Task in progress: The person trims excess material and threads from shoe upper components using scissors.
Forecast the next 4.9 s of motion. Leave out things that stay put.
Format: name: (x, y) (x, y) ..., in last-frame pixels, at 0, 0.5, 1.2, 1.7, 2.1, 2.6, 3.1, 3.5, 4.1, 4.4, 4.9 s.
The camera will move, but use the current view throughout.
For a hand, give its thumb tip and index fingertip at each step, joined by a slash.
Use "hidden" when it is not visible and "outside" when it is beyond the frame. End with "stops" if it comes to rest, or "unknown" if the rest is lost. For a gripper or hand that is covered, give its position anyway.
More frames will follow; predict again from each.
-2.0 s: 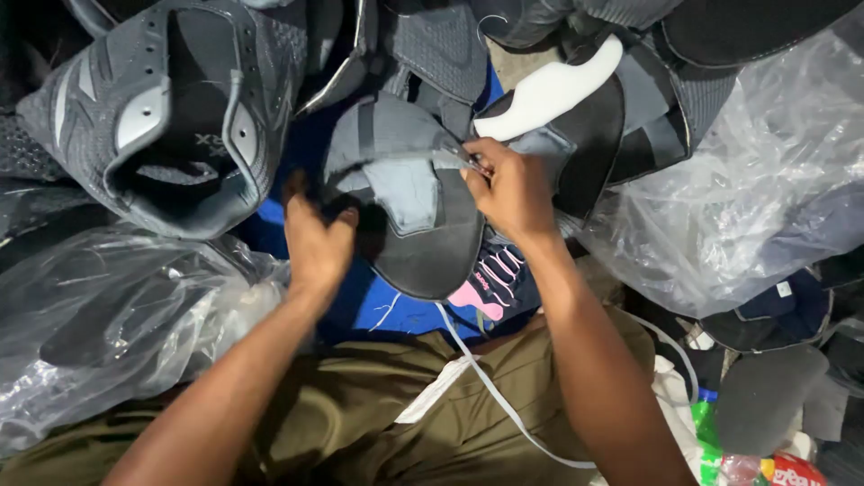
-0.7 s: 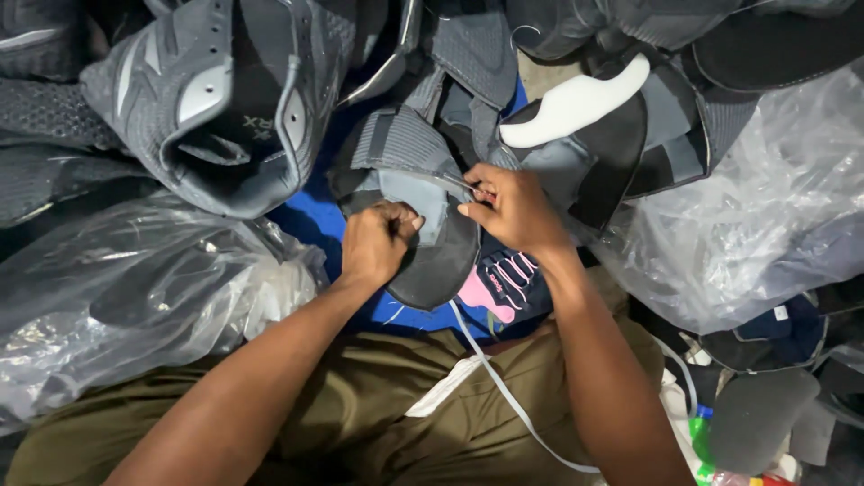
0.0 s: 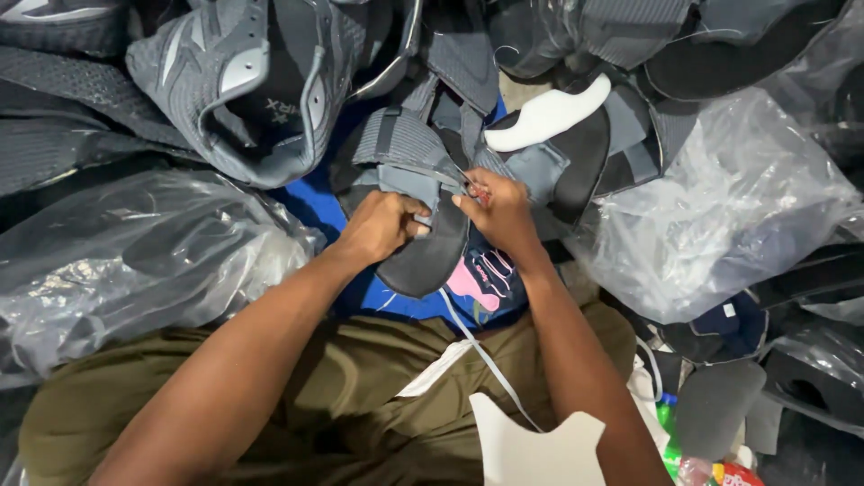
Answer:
red-handled thread snips: (474, 190) (470, 188) (467, 237) (468, 221) (466, 216) (456, 216) (450, 216) (449, 217) (437, 222) (462, 209) (475, 194)
left hand: (418, 228)/(426, 213) (424, 231)/(424, 226) (408, 216)/(416, 210) (417, 210)/(419, 208) (425, 216)/(423, 216) (426, 210)/(417, 211) (423, 209)/(419, 206) (417, 193)/(413, 200) (420, 180)/(413, 188) stops
right hand: (455, 198)/(465, 179) (451, 199)/(460, 183) (460, 249)/(468, 230) (470, 239)/(471, 212) (467, 230)/(471, 207) (455, 227)/(459, 209) (451, 229)/(454, 209) (445, 232)/(450, 210) (431, 232)/(433, 218) (443, 229)/(451, 201) (458, 191)/(464, 191)

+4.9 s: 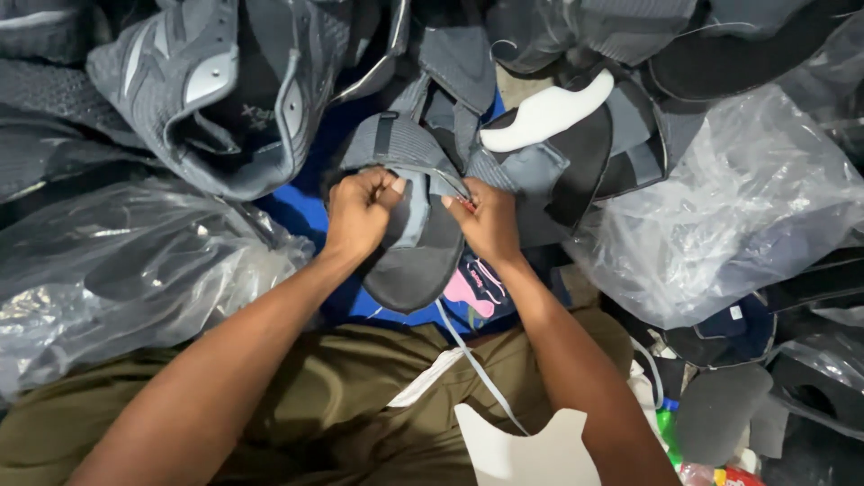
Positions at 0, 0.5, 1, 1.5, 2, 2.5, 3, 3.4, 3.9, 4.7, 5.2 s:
grey and black shoe upper: (405, 209) (511, 170) (503, 165) (461, 172) (448, 192) (462, 194) (477, 181) (454, 188) (438, 198) (447, 196) (428, 203)
red-handled thread snips: (464, 201) (589, 185) (584, 180) (545, 180) (528, 176) (553, 171) (572, 168) (548, 171) (529, 185) (541, 175) (476, 211)
left hand: (400, 185)/(393, 194) (385, 201)/(380, 223) (358, 225)/(373, 178) (402, 185)/(392, 144) (409, 177)/(394, 142) (374, 175)/(371, 175) (354, 188)/(353, 153) (399, 184)/(377, 155) (367, 157)/(361, 170) (353, 149)/(364, 169) (367, 156)/(373, 176)
right hand: (446, 199)/(453, 198) (560, 183)/(574, 204) (556, 177)/(568, 200) (513, 178)/(527, 175) (505, 180)/(519, 153) (532, 169)/(542, 148) (550, 162)/(562, 145) (522, 170)/(536, 152) (501, 179)/(514, 161) (515, 173)/(526, 155) (452, 235)/(458, 192)

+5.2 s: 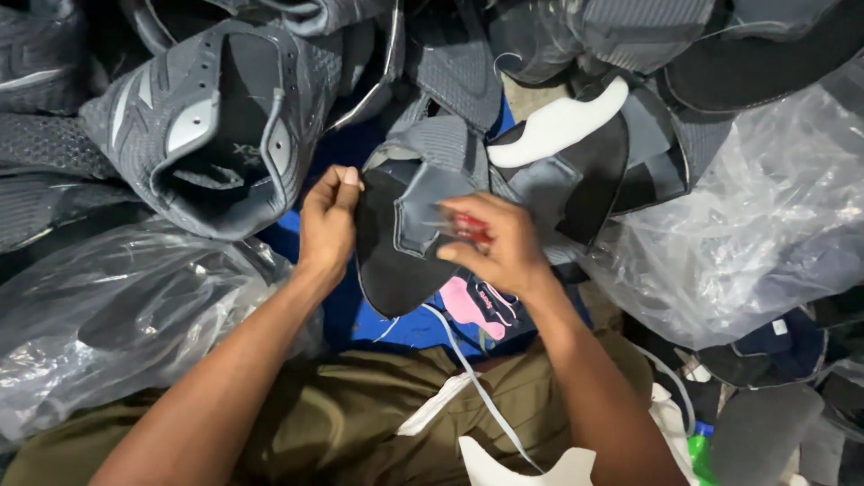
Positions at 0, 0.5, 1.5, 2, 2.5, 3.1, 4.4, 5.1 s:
grey and black shoe upper: (419, 216) (412, 214) (414, 213) (417, 213) (413, 219) (448, 225) (410, 197) (414, 191)
red-handled thread snips: (462, 224) (421, 202) (400, 192) (392, 191) (461, 175) (515, 155) (510, 161) (530, 149)
left hand: (353, 173)/(362, 192) (343, 167)/(354, 186) (342, 176)/(356, 183) (356, 186)/(359, 196) (327, 182)/(350, 199) (363, 186)/(389, 180) (337, 176)/(413, 220) (402, 247)/(429, 202)
right hand: (439, 251)/(443, 206) (410, 217)/(426, 200) (397, 207)/(412, 190) (393, 205)/(404, 190) (420, 196)/(454, 161) (486, 161)/(508, 150) (482, 182)/(502, 183) (497, 178)/(505, 160)

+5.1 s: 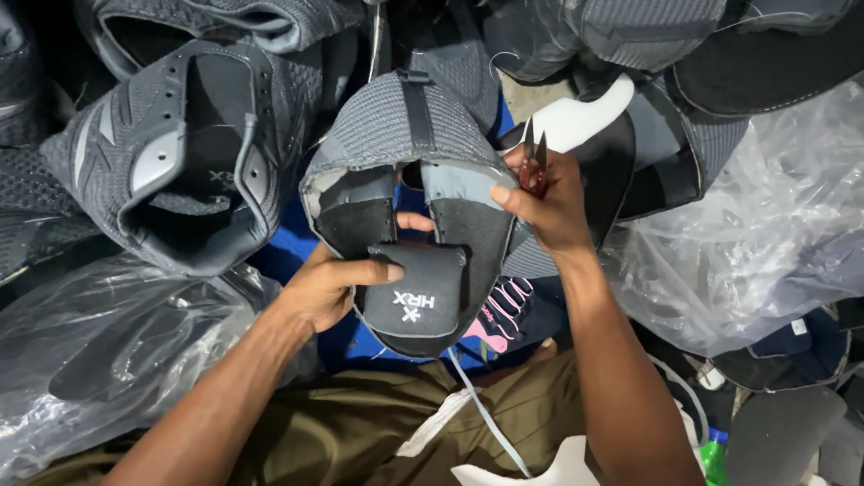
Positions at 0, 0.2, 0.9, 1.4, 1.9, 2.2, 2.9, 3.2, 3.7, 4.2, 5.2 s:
grey and black shoe upper: (408, 213) (412, 224) (419, 236) (416, 244) (412, 220) (428, 231) (439, 234) (444, 204) (425, 202) (425, 239) (371, 177)
red-handled thread snips: (533, 162) (524, 167) (543, 157) (467, 216) (503, 177) (507, 177) (524, 161) (548, 154) (564, 156) (525, 167) (476, 194)
left hand: (396, 279)/(424, 226) (395, 247)/(422, 220) (394, 242)/(403, 218) (379, 222)/(396, 223) (363, 209)/(372, 207) (352, 201)/(347, 179) (332, 185)/(363, 209) (396, 240)/(411, 203) (380, 266)/(393, 224) (406, 259)/(402, 229) (369, 232)/(361, 200)
right hand: (498, 194)/(507, 174) (489, 190)/(497, 183) (498, 165)/(504, 151) (441, 211)/(430, 192) (499, 193)/(476, 168) (481, 197)/(488, 186) (499, 157)/(498, 150) (522, 142)/(525, 127) (530, 152)/(531, 158) (494, 169)/(496, 163) (449, 205)/(482, 192)

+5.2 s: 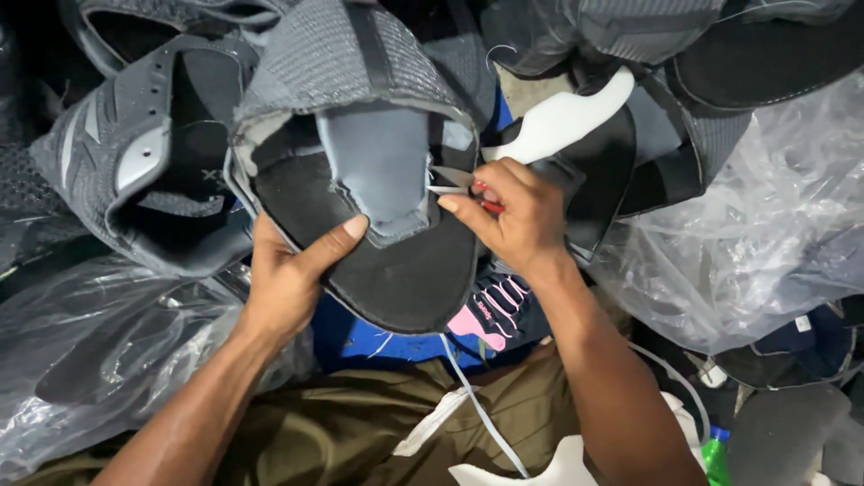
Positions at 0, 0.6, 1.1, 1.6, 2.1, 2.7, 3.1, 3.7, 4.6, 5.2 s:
grey and black shoe upper: (362, 173) (375, 178) (367, 166) (391, 193) (414, 229) (819, 428) (719, 369) outside (761, 403) (677, 408)
red-handled thread snips: (470, 188) (468, 176) (509, 180) (523, 166) (551, 226) (671, 473) (731, 391) (859, 408) (817, 445) (677, 264)
left hand: (361, 229)/(352, 197) (366, 236)/(353, 197) (360, 228)/(347, 193) (387, 253)/(377, 233) (380, 267)/(374, 224) (450, 388)/(450, 302) (409, 336)/(408, 268) (365, 344)/(362, 293) (436, 448)/(402, 430) (390, 449)/(369, 418)
right hand: (442, 200)/(477, 185) (455, 182)/(478, 189) (474, 195)/(499, 171) (485, 170)/(497, 173) (508, 234)/(540, 255) (715, 430)/(678, 431) (733, 390)/(754, 366) (834, 394)/(854, 407) (804, 438)/(771, 417) (631, 266)/(626, 259)

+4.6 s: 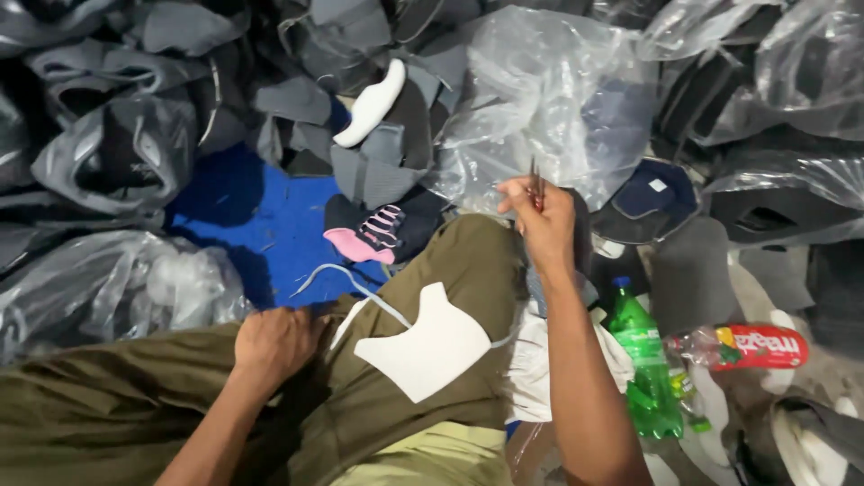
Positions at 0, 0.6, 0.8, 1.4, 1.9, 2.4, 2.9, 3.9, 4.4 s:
grey and black shoe upper: (555, 210) (537, 261) stops
red-handled thread snips: (536, 189) (387, 121) (372, 153) (413, 128) (380, 122) (375, 140) (374, 127) (301, 226) (353, 158)
grey and black shoe upper: (382, 149) (382, 149) (388, 160) (389, 154) (343, 151) (334, 164) (331, 162) (309, 212) (280, 202)
curved white foam strip: (371, 104) (371, 104) (382, 117) (385, 103) (351, 113) (343, 122) (337, 114) (321, 170) (290, 150)
navy and pink shoe upper: (378, 228) (378, 228) (378, 228) (378, 228) (365, 246) (357, 268) (357, 272) (374, 285) (374, 285)
left hand: (323, 323)/(297, 319) (305, 351)/(292, 340) (284, 267)/(283, 252) (290, 265)/(290, 234) (375, 271)/(376, 237) (349, 302)/(365, 275) (348, 315)/(374, 292) (264, 242)/(255, 241) (222, 256)/(230, 238)
right hand: (515, 185)/(505, 188) (357, 130)/(364, 132) (351, 159)/(361, 152) (383, 150)/(388, 140) (351, 136)/(353, 136) (347, 155)/(351, 152) (344, 147)/(349, 142) (302, 249)/(280, 242) (335, 157)/(342, 162)

